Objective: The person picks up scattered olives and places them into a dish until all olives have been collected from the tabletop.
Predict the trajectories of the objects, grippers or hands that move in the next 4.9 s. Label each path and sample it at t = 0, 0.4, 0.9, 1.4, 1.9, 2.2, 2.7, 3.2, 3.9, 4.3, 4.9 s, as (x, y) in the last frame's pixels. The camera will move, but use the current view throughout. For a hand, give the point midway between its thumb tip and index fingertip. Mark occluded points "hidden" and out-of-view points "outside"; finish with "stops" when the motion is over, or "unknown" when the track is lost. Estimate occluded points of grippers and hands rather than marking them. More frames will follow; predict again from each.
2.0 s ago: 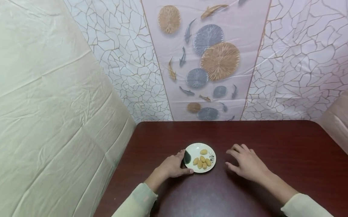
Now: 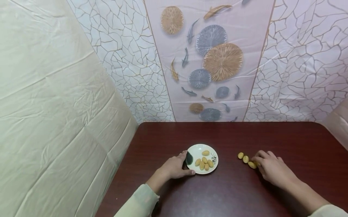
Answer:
yellow olive: (258, 163) (258, 164) (254, 162) (246, 159) (240, 159) (236, 159) (230, 158) (225, 158) (221, 157) (218, 157) (216, 159)
right hand: (257, 163) (257, 164) (255, 161) (247, 158) (240, 160) (236, 160) (231, 159) (225, 158) (221, 157) (219, 156) (217, 156)

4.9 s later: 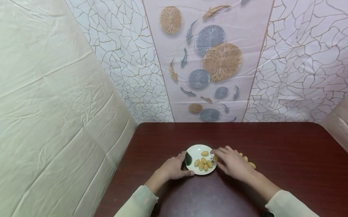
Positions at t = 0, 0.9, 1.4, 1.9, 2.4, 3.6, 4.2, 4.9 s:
yellow olive: (245, 159) (245, 159) (245, 159) (245, 159) (245, 159) (246, 160) (242, 159) (235, 159)
right hand: (216, 156) (218, 156) (223, 158) (231, 159) (239, 161) (245, 159) (241, 160) (235, 159)

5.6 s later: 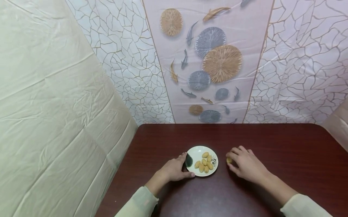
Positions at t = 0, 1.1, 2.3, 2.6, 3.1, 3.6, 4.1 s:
yellow olive: (229, 160) (220, 159) (211, 159) (209, 159) (206, 157) (204, 158) (203, 159)
right hand: (230, 160) (221, 158) (212, 159) (210, 159) (207, 158) (205, 159) (204, 159)

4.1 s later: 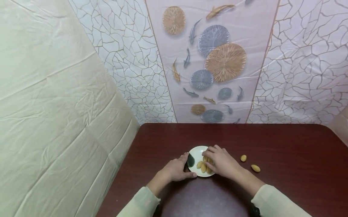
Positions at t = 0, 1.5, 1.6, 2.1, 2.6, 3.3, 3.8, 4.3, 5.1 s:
yellow olive: (205, 159) (197, 160) stops
yellow olive: (244, 158) (244, 158) (244, 158) hidden hidden hidden (243, 159) (241, 159) (231, 158)
right hand: (206, 159) (212, 158) (214, 158) (221, 156) (227, 156) (238, 158) (241, 160) (239, 159) (228, 157)

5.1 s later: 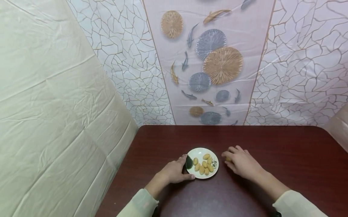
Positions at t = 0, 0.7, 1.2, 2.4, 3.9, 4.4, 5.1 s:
yellow olive: (228, 159) (221, 161) (218, 161) (213, 163) stops
right hand: (226, 159) (219, 160) (216, 161) (215, 161) (241, 165) (245, 168) (249, 170)

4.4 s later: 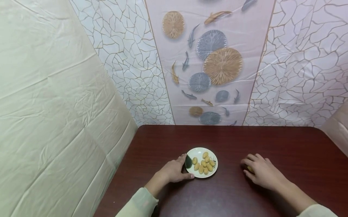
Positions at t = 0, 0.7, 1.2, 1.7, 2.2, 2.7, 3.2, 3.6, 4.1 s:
yellow olive: (251, 169) (250, 169) (250, 170) (242, 168) (232, 165) (217, 162) (209, 161) (206, 160) (204, 160)
right hand: (244, 167) (248, 170) (248, 170) (242, 169) (230, 165) (217, 163) (210, 162) (207, 160) (203, 160)

